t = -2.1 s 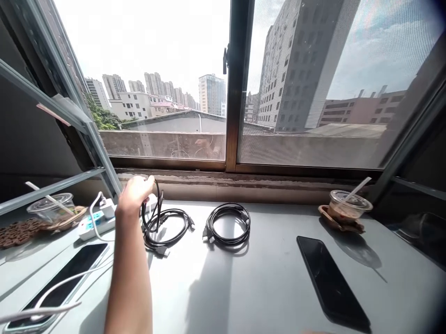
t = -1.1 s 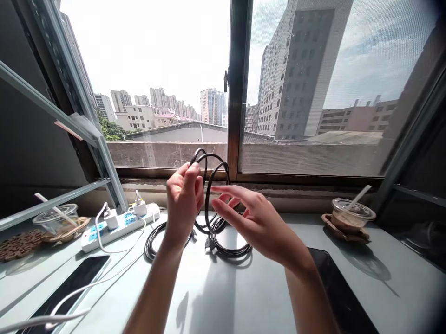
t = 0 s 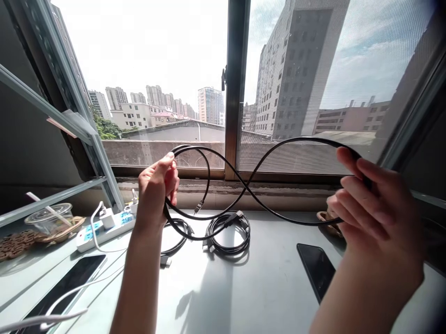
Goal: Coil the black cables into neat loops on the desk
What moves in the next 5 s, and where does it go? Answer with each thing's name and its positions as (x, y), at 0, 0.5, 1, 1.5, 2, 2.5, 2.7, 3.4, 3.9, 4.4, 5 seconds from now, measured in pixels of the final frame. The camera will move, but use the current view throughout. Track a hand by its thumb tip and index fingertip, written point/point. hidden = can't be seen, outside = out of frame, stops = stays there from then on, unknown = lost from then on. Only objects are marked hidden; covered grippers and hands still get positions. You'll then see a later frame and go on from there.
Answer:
black cable: (245, 184) (228, 192) (238, 195) (240, 191) (216, 187) (216, 188) (217, 191) (224, 191) (222, 188) (230, 183) (247, 199)
left hand: (174, 155)/(174, 172) (219, 170)/(229, 186) (150, 149)/(157, 175) (155, 148)/(160, 172) (214, 172)/(208, 187) (219, 180)/(213, 189) (213, 173)/(212, 178) (163, 160)/(170, 156) (153, 152)/(169, 181) (171, 168)/(180, 202) (245, 201)/(240, 224)
right hand: (355, 170)/(345, 161) (231, 201)/(228, 186) (263, 184)/(266, 189) (279, 161)/(269, 155) (224, 201)/(207, 191) (216, 208)/(208, 204) (223, 186)/(215, 195) (309, 165)/(295, 157) (290, 164)/(277, 144) (249, 178)/(238, 169) (238, 179)/(234, 174)

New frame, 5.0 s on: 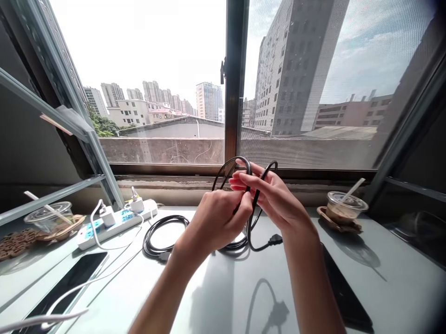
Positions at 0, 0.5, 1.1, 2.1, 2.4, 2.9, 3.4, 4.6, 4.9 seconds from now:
black cable: (248, 195) (252, 192) (246, 201) (260, 186) (255, 176) (258, 156) (253, 169) (253, 187) (254, 189)
left hand: (246, 197)/(241, 221) (233, 194)/(234, 154) (225, 166)/(230, 187) (232, 177)/(227, 203) (240, 184)/(222, 205) (244, 183)/(253, 186) (230, 180)/(222, 177) (223, 165)/(233, 186) (228, 174)/(228, 181)
right hand: (239, 174)/(235, 170) (252, 181)/(250, 173) (253, 179)/(243, 173) (277, 165)/(272, 149) (268, 164)/(268, 145) (282, 162)/(290, 147) (269, 163)/(290, 137) (271, 162)/(263, 157) (274, 162)/(267, 157)

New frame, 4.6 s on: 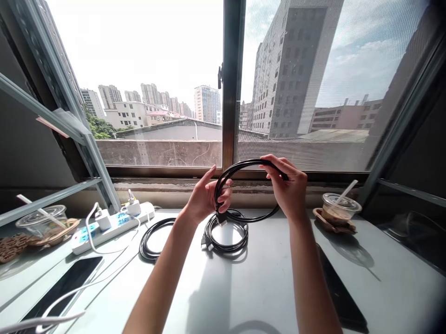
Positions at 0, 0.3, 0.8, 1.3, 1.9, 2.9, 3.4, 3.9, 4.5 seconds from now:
black cable: (249, 189) (251, 191) (241, 202) (244, 205) (246, 206) (252, 210) (247, 195) (236, 192) (239, 193)
left hand: (220, 168)/(230, 188) (225, 177)/(226, 183) (239, 191)/(243, 189) (228, 172)/(244, 194) (234, 175)/(226, 199) (234, 174)/(233, 197) (220, 165)/(218, 187) (212, 162)/(202, 186) (221, 167)/(202, 194)
right hand: (266, 165)/(259, 160) (269, 165)/(263, 160) (252, 171)/(244, 167) (251, 174)/(248, 171) (252, 187)/(244, 177) (251, 182)/(249, 177) (262, 166)/(261, 162) (250, 172)/(252, 168) (253, 168)/(255, 165)

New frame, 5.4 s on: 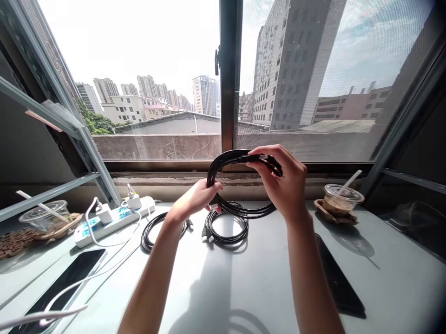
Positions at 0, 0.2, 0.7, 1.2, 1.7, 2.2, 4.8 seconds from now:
black cable: (242, 184) (242, 183) (242, 181) (237, 195) (229, 217) (230, 221) (229, 221)
black cable: (153, 232) (153, 232) (153, 232) (153, 232) (153, 232) (153, 232) (178, 193)
left hand: (222, 186)/(224, 191) (224, 186)/(224, 191) (223, 185)/(223, 186) (218, 195)/(216, 200) (213, 208)/(209, 212) (216, 216)/(210, 218) (180, 177)/(175, 185)
right hand: (251, 161)/(250, 158) (251, 161)/(250, 158) (254, 158)/(254, 155) (243, 172)/(245, 171) (237, 198)/(239, 199) (236, 206)/(241, 205) (250, 181)/(250, 183)

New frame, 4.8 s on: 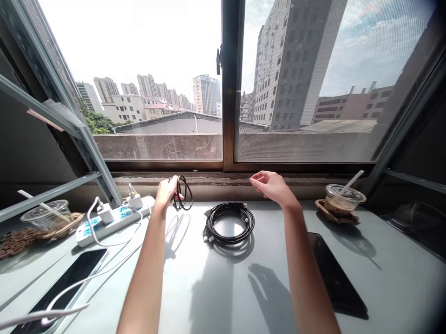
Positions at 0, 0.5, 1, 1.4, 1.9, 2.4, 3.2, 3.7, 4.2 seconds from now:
black cable: (181, 193) (215, 182) (233, 182) (241, 184) (230, 175) (226, 166) (210, 163) (227, 176) (242, 176)
left hand: (182, 177)/(177, 184) (224, 162)/(212, 178) (258, 194)/(256, 192) (228, 164)/(230, 161) (170, 141)/(182, 163) (174, 148)/(184, 172) (177, 145)/(174, 180) unknown
right hand: (252, 181)/(252, 183) (245, 161)/(233, 184) (246, 163)/(239, 172) (258, 161)/(249, 159) (289, 148)/(272, 167) (309, 142)/(280, 154) (251, 161)/(247, 159) (231, 164)/(235, 150) (221, 170)/(223, 152)

